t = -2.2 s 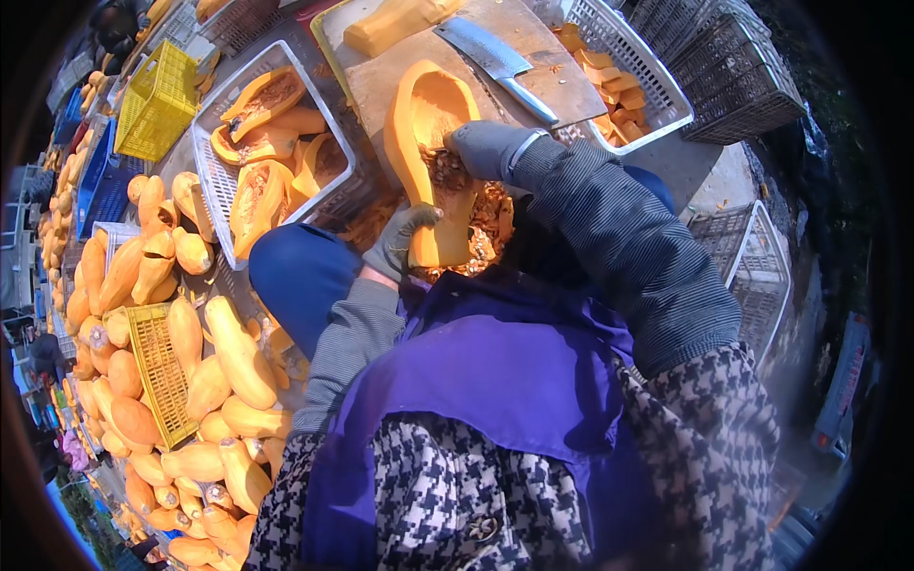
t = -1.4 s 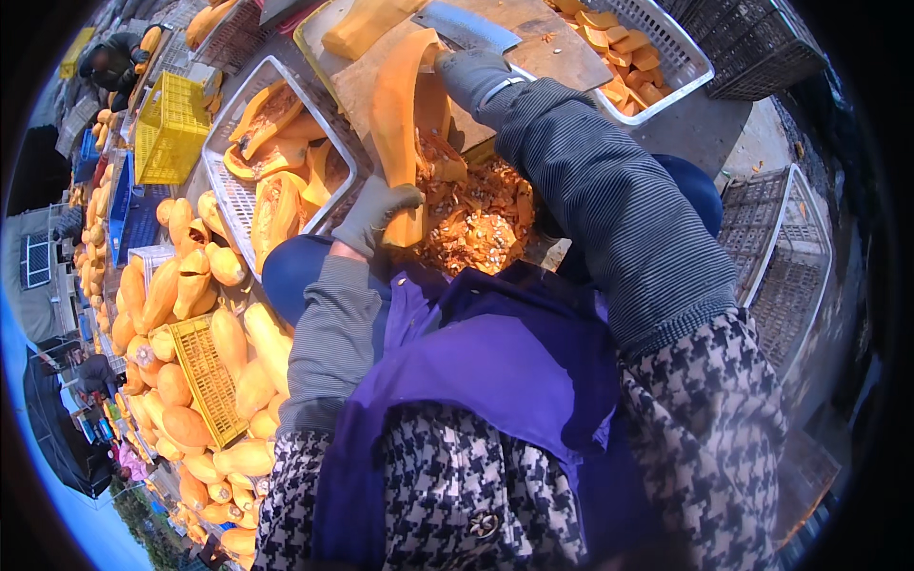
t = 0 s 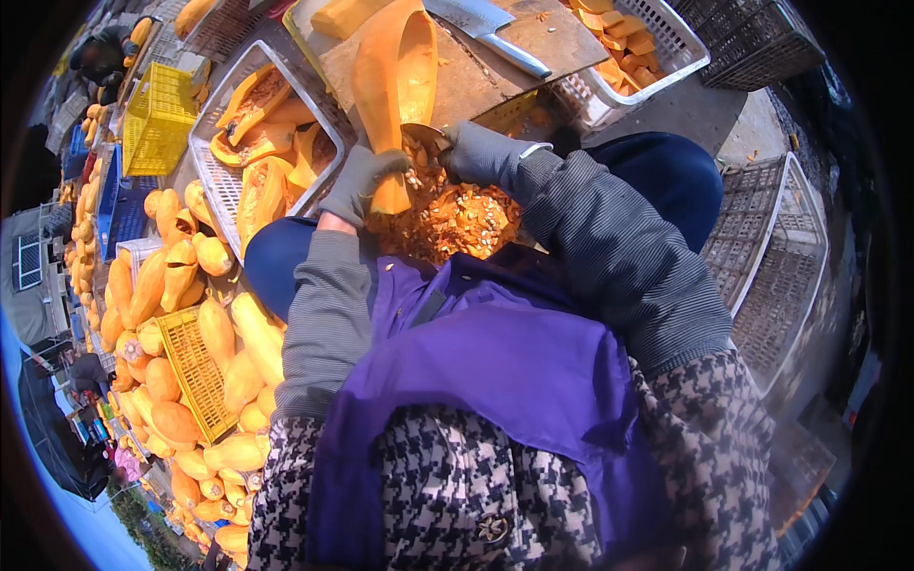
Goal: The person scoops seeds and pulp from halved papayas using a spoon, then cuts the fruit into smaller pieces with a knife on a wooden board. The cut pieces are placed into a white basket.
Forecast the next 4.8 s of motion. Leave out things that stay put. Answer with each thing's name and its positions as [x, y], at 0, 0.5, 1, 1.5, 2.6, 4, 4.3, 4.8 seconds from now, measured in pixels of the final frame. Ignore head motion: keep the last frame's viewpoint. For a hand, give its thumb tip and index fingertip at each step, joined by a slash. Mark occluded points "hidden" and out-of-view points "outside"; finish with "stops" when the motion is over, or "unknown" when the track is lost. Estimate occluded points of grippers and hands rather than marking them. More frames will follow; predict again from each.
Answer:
peeled orange papaya half with a narrow neck: [396, 97] [394, 96] [400, 101] [390, 105] [362, 106] outside stops
thick orange papaya half with a wide seed cavity: [253, 98] [253, 98] [253, 98] [253, 98] [253, 98] [253, 98] [265, 103] [261, 115]
large metal spoon: [424, 138] [418, 108] [436, 129] [431, 157] [475, 55] [464, 22] [473, 20] [505, 29]
left hand: [403, 156]/[402, 146] [412, 150]/[404, 134] [407, 161]/[403, 142] [390, 153]/[392, 139] [335, 131]/[385, 111] [258, 120]/[264, 125] [286, 117]/[279, 117] [273, 129]/[268, 138]
right hand: [441, 165]/[438, 164] [443, 128]/[434, 116] [445, 149]/[441, 153] [441, 190]/[440, 198] [522, 79]/[499, 61] [474, 65]/[458, 33] [473, 44]/[466, 31] [499, 41]/[501, 35]

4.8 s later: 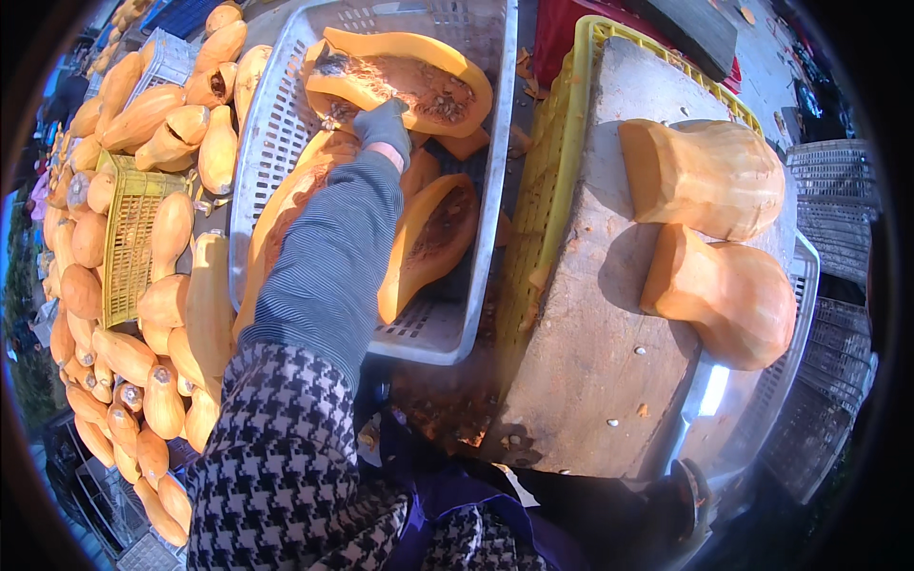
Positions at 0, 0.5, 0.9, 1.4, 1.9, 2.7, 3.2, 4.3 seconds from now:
thick orange papaya half with a wide seed cavity: [407, 83] [407, 328] [540, 436] [547, 482] [507, 498] [509, 477] [490, 473] [451, 477]
large metal spoon: [691, 492] [624, 543] [728, 411] [730, 403] [724, 417] stops
steel cleaver: [706, 393] [706, 393] [706, 393] [706, 393] [678, 420] [605, 442] [592, 405] [667, 440]
papaya end piece with a dark stem: hidden hidden hidden hidden hidden hidden [636, 384] [607, 372]
left hand: [402, 102]/[387, 102] [378, 232]/[393, 186] [531, 360]/[545, 305] [477, 436]/[481, 363] [446, 449]/[458, 380] [435, 423]/[451, 360] [410, 426]/[427, 361] [403, 438]/[409, 396]
right hand: [678, 491]/[688, 462] [634, 539]/[651, 527] [715, 427]/[723, 409] [708, 402]/[736, 385] [633, 452]/[664, 426] [595, 478]/[609, 458] [583, 435]/[603, 410] [595, 355]/[657, 337]

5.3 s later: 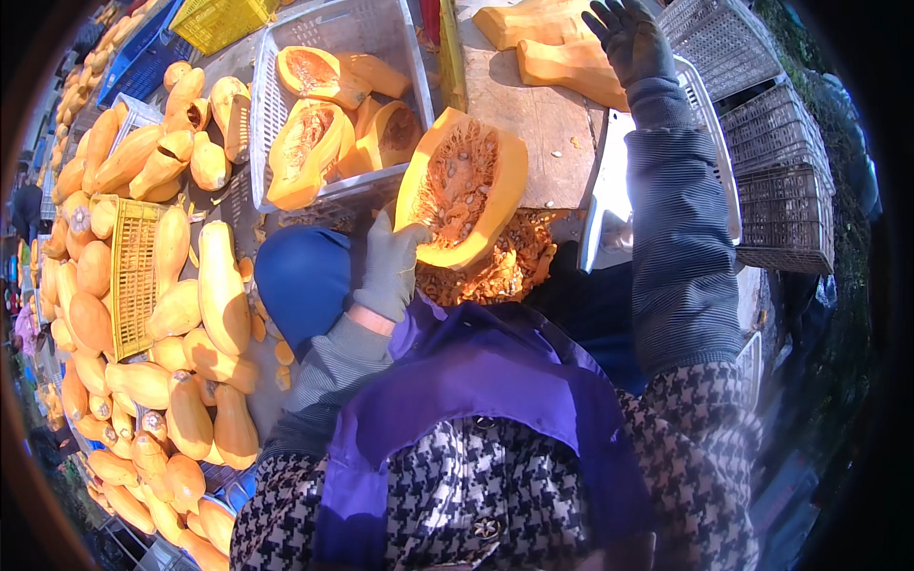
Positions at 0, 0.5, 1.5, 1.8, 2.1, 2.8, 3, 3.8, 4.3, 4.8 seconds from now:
thick orange papaya half with a wide seed cavity: [460, 187] [483, 140] [472, 105] [476, 106] [499, 124] [525, 133] [534, 133] [556, 150] [553, 128] [532, 135]
large metal spoon: [661, 159] [661, 159] [661, 159] [661, 159] [661, 159] [649, 100] [572, 94] [559, 140] [549, 170] hidden
steel cleaver: [614, 171] [622, 153] [612, 158] stops
left hand: [422, 234]/[414, 203] [470, 176]/[442, 156] [439, 103]/[452, 107] [454, 111]/[458, 114] [473, 119]/[458, 95] [513, 160]/[477, 115] [527, 164]/[474, 112] [523, 162]/[502, 100] [528, 154]/[506, 103] [499, 148]/[479, 99]
right hand: outside [567, 194]/[591, 176] [581, 211]/[586, 180] [593, 208]/[603, 179] [604, 204]/[607, 179] [647, 128]/[646, 115] [580, 116]/[590, 107] [593, 110]/[590, 99] [555, 190]/[553, 177] [553, 125]/[556, 124]

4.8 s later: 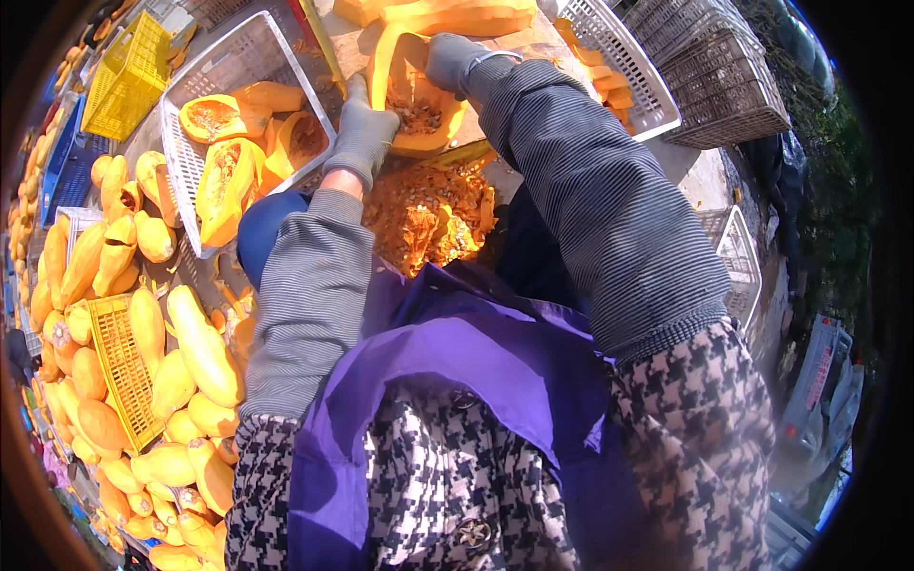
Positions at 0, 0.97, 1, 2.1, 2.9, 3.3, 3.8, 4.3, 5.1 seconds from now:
thick orange papaya half with a wide seed cavity: [417, 89] [398, 69] [397, 69] [393, 78] [402, 73] [379, 80] [376, 73] [365, 96] [368, 140]
large metal spoon: hidden hidden hidden [389, 96] [423, 95] [439, 94] [402, 98] [399, 156] [447, 182]
left hand: [388, 112]/[356, 77] [391, 87]/[368, 57] [388, 87]/[366, 58] [367, 90]/[359, 67] [373, 88]/[356, 66] [351, 87]/[326, 79] [370, 99]/[323, 51] [290, 73]/[301, 69] [360, 197]/[352, 186]
right hand: [433, 71]/[438, 70] [422, 83]/[425, 78] [416, 93]/[417, 88] [411, 109]/[406, 99] [394, 142]/[391, 132] [452, 116]/[448, 107] [414, 125]/[410, 96] [429, 162]/[407, 132] [475, 178]/[438, 133]

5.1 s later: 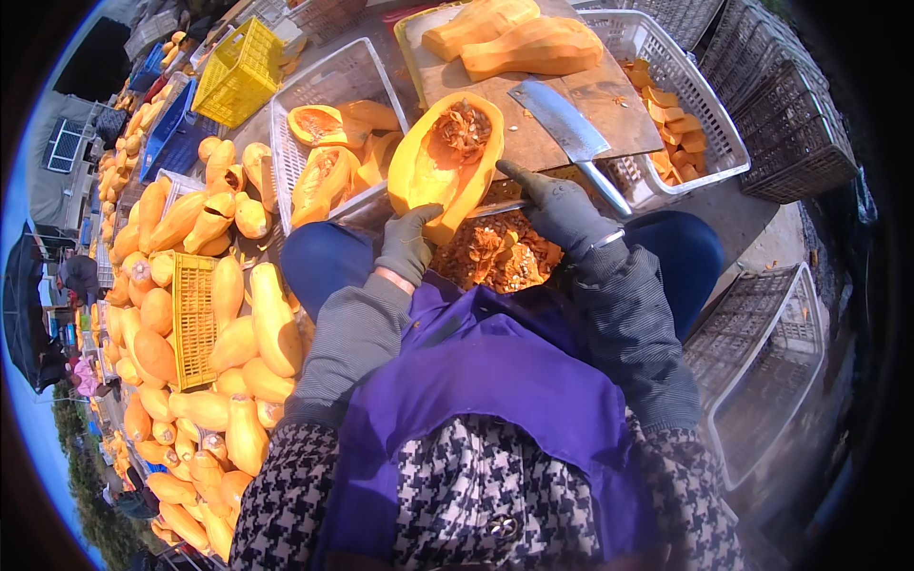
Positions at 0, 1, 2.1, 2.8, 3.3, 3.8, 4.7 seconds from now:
thick orange papaya half with a wide seed cavity: [444, 163] [456, 163] [467, 148] [473, 154] stops
large metal spoon: [503, 204] [468, 117] [471, 171] [496, 167] [496, 129] [476, 129] [516, 117]
left hand: [432, 210]/[428, 201] [453, 211]/[411, 165] [469, 188]/[423, 151] [470, 200]/[424, 159] [468, 212]/[430, 161] [466, 204]/[431, 164] [449, 192]/[420, 149]
right hand: [531, 204]/[499, 160] [479, 140]/[479, 127] [491, 177]/[496, 167] [485, 134]/[483, 140] [497, 144]/[499, 133] [486, 152]/[490, 148] [525, 148]/[526, 143]

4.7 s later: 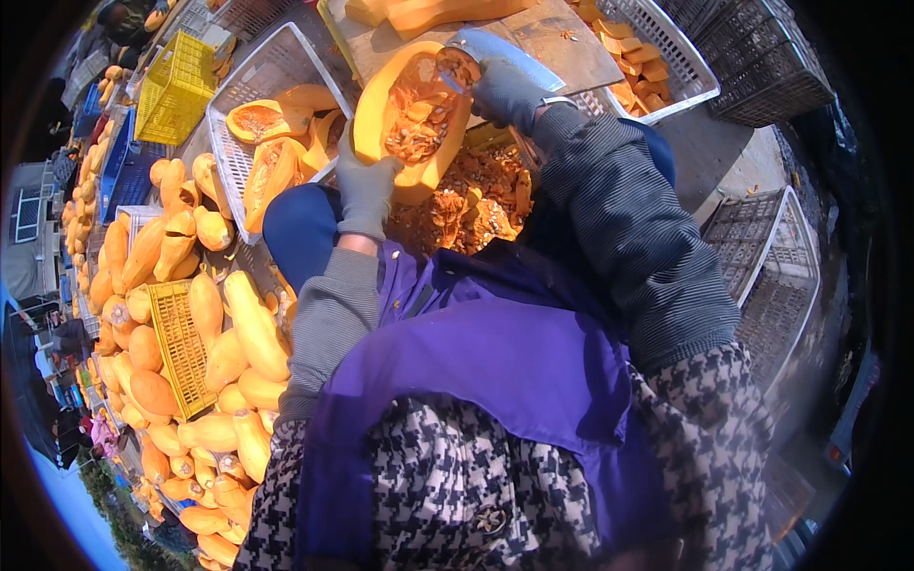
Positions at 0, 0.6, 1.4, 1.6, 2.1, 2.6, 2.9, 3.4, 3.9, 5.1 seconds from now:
thick orange papaya half with a wide seed cavity: [411, 120] [404, 104] [432, 83] [433, 78] [424, 75] [442, 81] [437, 78] [434, 73] [439, 69] [383, 99]
large metal spoon: [457, 69] [428, 81] [471, 67] [455, 77] [414, 105] [439, 104] [427, 169] [438, 194] [446, 212] [430, 80]
left hand: [396, 160]/[359, 122] [378, 143]/[346, 102] [387, 128]/[391, 72] [389, 129]/[388, 72] [384, 127]/[371, 70] [394, 122]/[397, 66] [392, 127]/[389, 64] [387, 120]/[379, 59] [395, 105]/[382, 60] [350, 102]/[328, 86]
right hand: [471, 99]/[472, 94] [448, 96]/[444, 87] [490, 79]/[476, 68] [458, 103]/[455, 99] [442, 109]/[440, 103] [463, 112]/[459, 102] [468, 162]/[458, 155] [470, 190]/[455, 178] [474, 203]/[456, 194] [442, 73]/[457, 70]

